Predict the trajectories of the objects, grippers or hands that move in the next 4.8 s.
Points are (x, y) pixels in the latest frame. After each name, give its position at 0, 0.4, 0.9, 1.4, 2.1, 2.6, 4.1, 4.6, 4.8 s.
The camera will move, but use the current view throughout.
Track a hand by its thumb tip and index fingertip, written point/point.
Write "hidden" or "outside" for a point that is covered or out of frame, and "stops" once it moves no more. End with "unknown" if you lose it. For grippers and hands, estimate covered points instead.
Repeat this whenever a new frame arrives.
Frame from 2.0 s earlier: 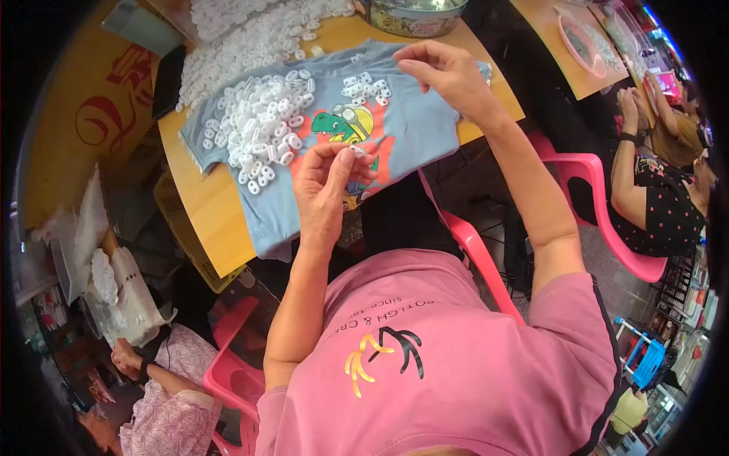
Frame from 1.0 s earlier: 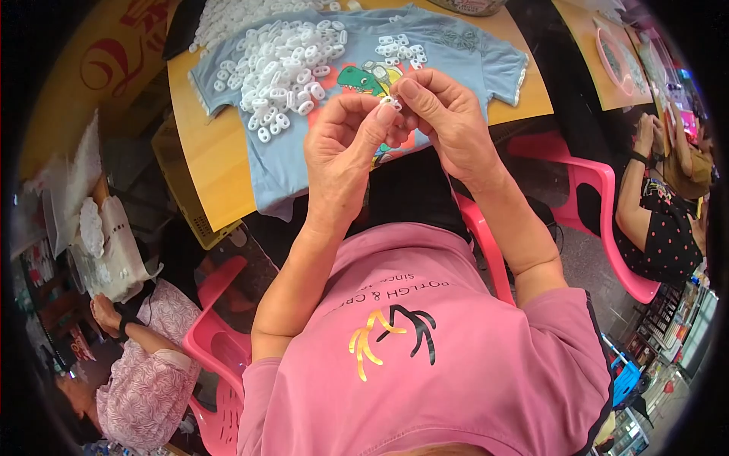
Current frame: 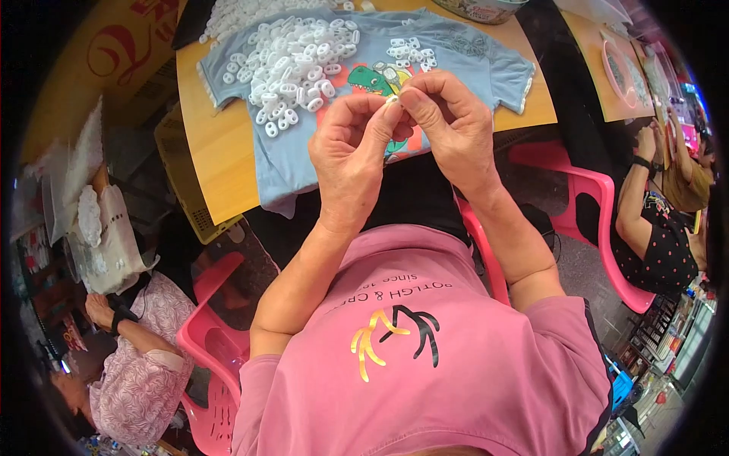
small white two-hole plastic insert: (392, 99) (371, 99) (376, 112) (390, 133) (379, 128) (331, 115) (364, 119) (354, 111) (363, 109)
white oval plastic cord-lock shell: hidden hidden hidden hidden hidden hidden (372, 84) (374, 105) (377, 111)
left hand: (394, 107)/(393, 105) (367, 104)/(370, 105) (370, 114)/(370, 116) (389, 141)/(387, 140) (380, 133)/(377, 134) (331, 118)/(334, 119) (364, 126)/(361, 116) (351, 118)/(352, 110) (356, 112)/(361, 108)
right hand: (407, 97)/(405, 94) (391, 88)/(379, 89) (395, 111)/(396, 102) (399, 141)/(405, 134) (387, 132)/(398, 132) (347, 61)/(349, 56) (383, 77)/(365, 70) (384, 102)/(379, 98) (394, 91)/(385, 88)

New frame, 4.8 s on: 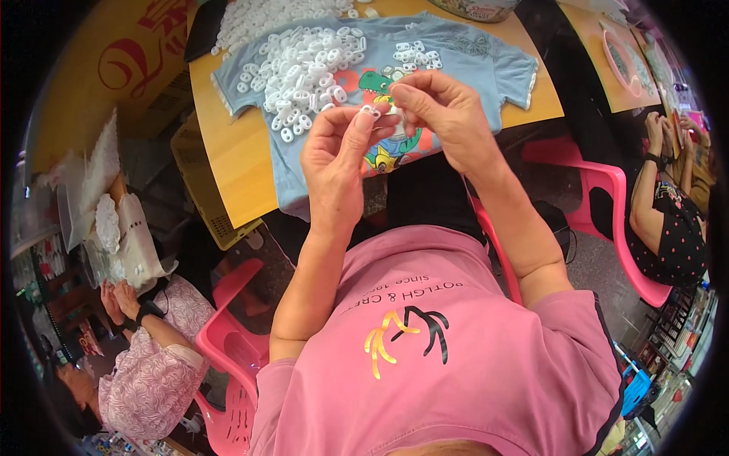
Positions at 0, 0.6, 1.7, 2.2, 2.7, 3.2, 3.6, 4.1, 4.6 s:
small white two-hole plastic insert: (370, 112) (311, 113) (385, 109) (383, 109) (376, 108) (376, 113) hidden hidden hidden
white oval plastic cord-lock shell: (384, 113) (395, 129) (402, 91) (394, 97) (384, 103) (383, 107) (372, 136) (327, 153) hidden
left hand: (364, 114)/(368, 110) (303, 119)/(307, 115) (378, 113)/(380, 109) (380, 114)/(379, 116) (377, 115)/(376, 117) (373, 119)/(378, 115) (354, 141)/(403, 119) (325, 158)/(355, 131) (186, 174)/(162, 171)
right hand: (398, 93)/(390, 90) (409, 131)/(400, 117) (418, 88)/(396, 78) (406, 101)/(392, 83) (398, 110)/(385, 92) (396, 110)/(378, 91) (388, 133)/(373, 73) (356, 143)/(348, 82) (442, 71)/(442, 63)

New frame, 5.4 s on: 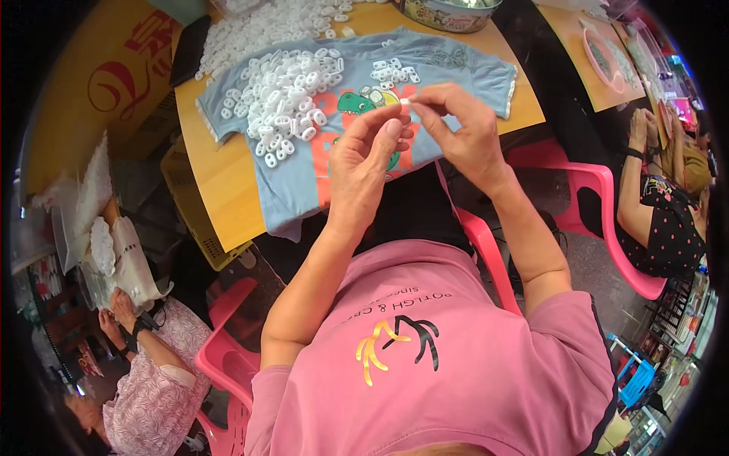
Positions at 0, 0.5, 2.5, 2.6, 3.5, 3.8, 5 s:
small white two-hole plastic insert: (404, 101) (403, 121) (412, 153) (412, 152) (412, 146) stops
left hand: (398, 123)/(402, 111) (401, 128)/(404, 122) (409, 156)/(406, 149) (409, 156)/(406, 150) (408, 150)/(407, 143) stops
right hand: (421, 107)/(418, 98) (419, 126)/(421, 116) (463, 82)/(467, 77) (462, 86)/(466, 80) (470, 99)/(453, 90) (464, 79)/(445, 60) (446, 61)/(448, 55)

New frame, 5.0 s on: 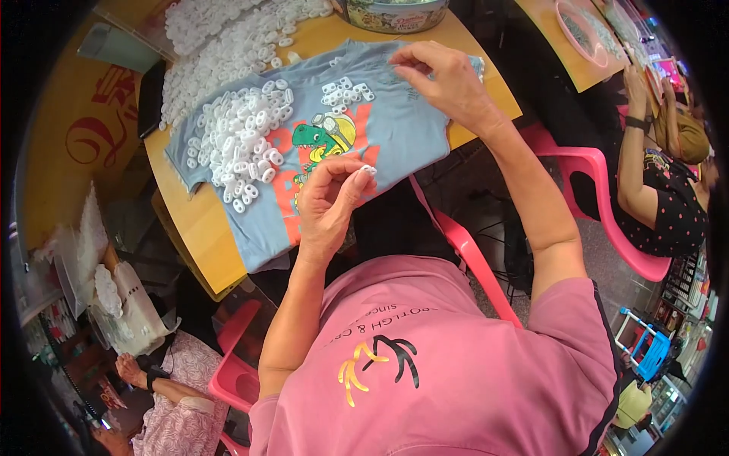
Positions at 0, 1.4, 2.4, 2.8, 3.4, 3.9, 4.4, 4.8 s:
small white two-hole plastic insert: (369, 170) (370, 169) (367, 168) (364, 160) (342, 152) (339, 162) (328, 162) (324, 154)
left hand: (364, 175)/(362, 167) (363, 174)/(363, 166) (361, 173)/(362, 165) (360, 164)/(362, 160) (331, 158)/(336, 154) (330, 171)/(332, 166) (329, 170)/(329, 168) (317, 160)/(322, 157)
right hand: (401, 70)/(402, 62) (434, 86)/(430, 77) (429, 99)/(435, 93) (438, 88)/(439, 82) (365, 139)/(354, 142) (356, 143)/(345, 145) (340, 163)/(336, 156) (344, 147)/(337, 144)

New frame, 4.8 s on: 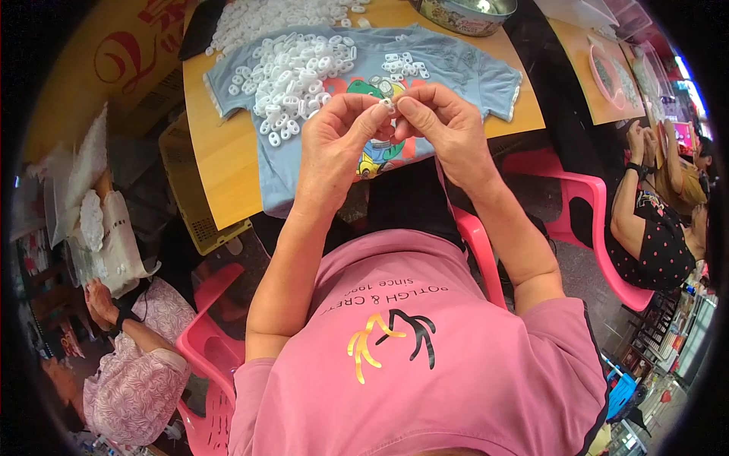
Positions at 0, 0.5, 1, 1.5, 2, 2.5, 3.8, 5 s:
small white two-hole plastic insert: (386, 104) (387, 116) (384, 137) (365, 143) (310, 146) (309, 130) (358, 112) hidden
white oval plastic cord-lock shell: (325, 99) (325, 99) (325, 99) (325, 99) (325, 99) (346, 92) (368, 106) (348, 139)
left hand: (382, 105)/(382, 106) (386, 119)/(385, 122) (383, 143)/(380, 141) (360, 146)/(363, 147) (306, 150)/(311, 148) (306, 135)/(311, 133) (355, 115)/(359, 116) (344, 146)/(383, 128)
right hand: (408, 102)/(399, 100) (406, 113)/(410, 105) (393, 138)/(398, 131) (374, 143)/(380, 139) (339, 109)/(342, 100) (353, 88)/(344, 80) (380, 111)/(369, 93) (363, 139)/(355, 79)

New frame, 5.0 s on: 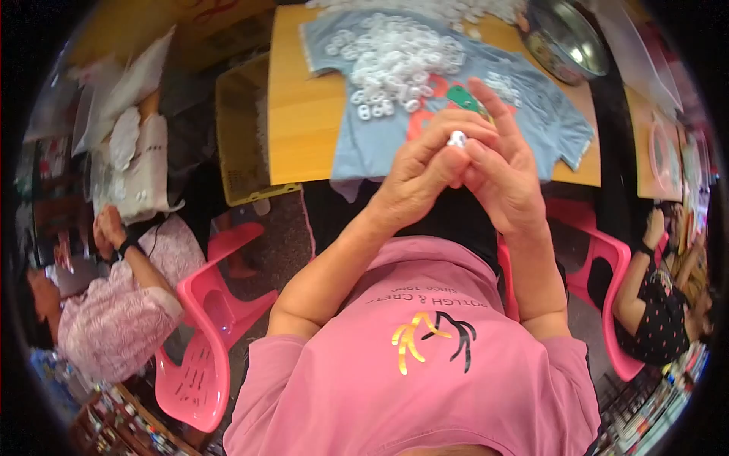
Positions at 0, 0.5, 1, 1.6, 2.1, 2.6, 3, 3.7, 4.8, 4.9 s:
white oval plastic cord-lock shell: (457, 140) (412, 137) (209, 119) hidden hidden hidden hidden hidden hidden hidden
small white two-hole plastic insert: hidden hidden (479, 92) (479, 92) (493, 105) (481, 130) (467, 137) (455, 132) stops
left hand: (458, 146)/(487, 141) (417, 149)/(444, 147) (228, 114)/(213, 100) (432, 144)/(438, 120) (470, 123)/(473, 108) (469, 137)/(480, 122) (465, 145)/(465, 140) (453, 135)/(451, 129) stops
right hand: (472, 145)/(470, 86) (429, 146)/(436, 75) (485, 125)/(474, 107) (496, 98)/(495, 92) (503, 106)/(493, 107) (494, 129)/(483, 129) (474, 133)/(473, 130) (555, 111)/(559, 108) (523, 89)/(527, 89) (525, 89)/(529, 88)

